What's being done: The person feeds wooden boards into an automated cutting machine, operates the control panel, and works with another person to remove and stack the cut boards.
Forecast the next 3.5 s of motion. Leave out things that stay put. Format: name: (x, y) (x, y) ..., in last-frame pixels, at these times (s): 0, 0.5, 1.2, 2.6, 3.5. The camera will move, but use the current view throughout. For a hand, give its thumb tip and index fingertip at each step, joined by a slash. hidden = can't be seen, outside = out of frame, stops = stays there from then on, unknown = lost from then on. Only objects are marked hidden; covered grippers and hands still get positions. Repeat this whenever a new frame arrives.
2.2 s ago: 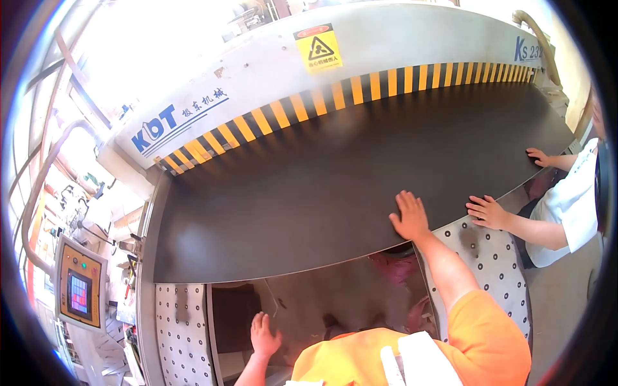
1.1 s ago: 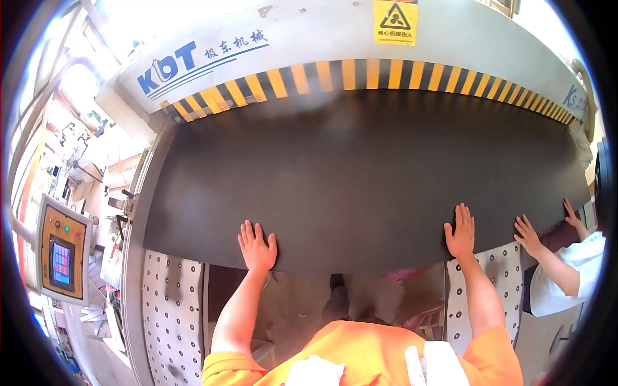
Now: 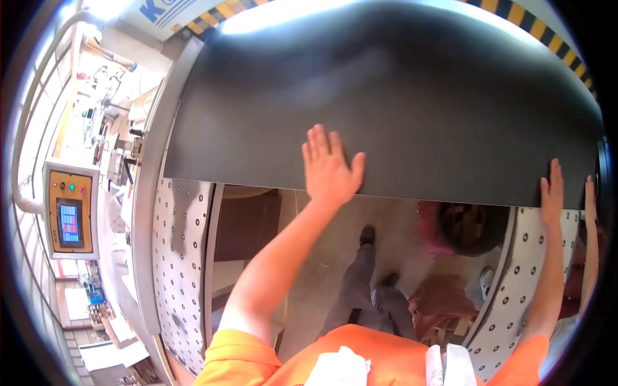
large black board: (386, 101) (387, 64) (409, 38) (368, 1) (414, 9)
left hand: (357, 154)/(329, 132) (375, 96)/(350, 75) (342, 30)/(324, 22) (351, 5)/(345, 5) (347, 2)/(341, 6)
right hand: (547, 179)/(554, 160) (551, 139)/(557, 127) (505, 62)/(508, 59) (506, 35)/(511, 30) (448, 25)/(477, 36)

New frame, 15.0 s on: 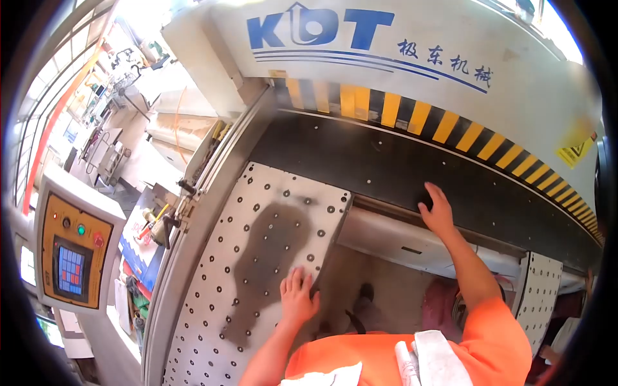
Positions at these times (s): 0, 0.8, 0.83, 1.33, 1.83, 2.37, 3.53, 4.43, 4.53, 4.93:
long narrow black offcut strip: hidden (415, 136) (418, 138) (370, 299) (292, 355) outside outside outside outside hidden
left hand: (317, 294)/(309, 278) (315, 289)/(308, 275) (315, 289)/(308, 275) (347, 309)/(351, 304) (245, 384)/(249, 379) outside (167, 375)/(171, 370) outside outside outside
right hand: (422, 205)/(428, 185) (397, 157)/(406, 135) (398, 160)/(406, 138) (415, 329)/(428, 310) (477, 357)/(480, 349) outside outside outside outside outside

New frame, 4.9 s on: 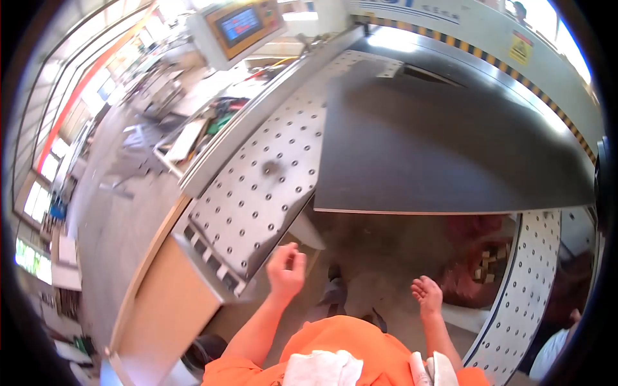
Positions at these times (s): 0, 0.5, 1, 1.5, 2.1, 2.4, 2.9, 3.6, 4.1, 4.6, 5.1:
large black board: (449, 140) (449, 140) (464, 158) (458, 234) outside (388, 384) (379, 370) outside outside (237, 375) (189, 366)
left hand: (298, 254)/(294, 246) (292, 319)/(286, 312) (277, 330)/(275, 323) (270, 300)/(279, 302) (234, 368)/(242, 367) (227, 383)/(234, 379) (216, 379)/(222, 378) outside outside outside outside
right hand: (426, 279)/(421, 276) (451, 238)/(437, 241) (417, 214)/(417, 216) (393, 310)/(388, 308) (536, 367)/(544, 358) (538, 359)/(541, 354) outside outside outside outside outside

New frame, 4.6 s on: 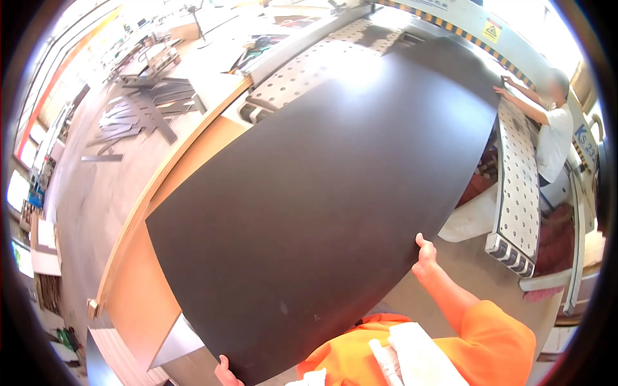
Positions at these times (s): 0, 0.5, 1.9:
large black board: (362, 164) (276, 214) (182, 295)
left hand: (223, 357)/(233, 356) (222, 384)/(228, 383) outside
right hand: (419, 234)/(411, 236) (384, 248)/(374, 250) (333, 259)/(329, 260)

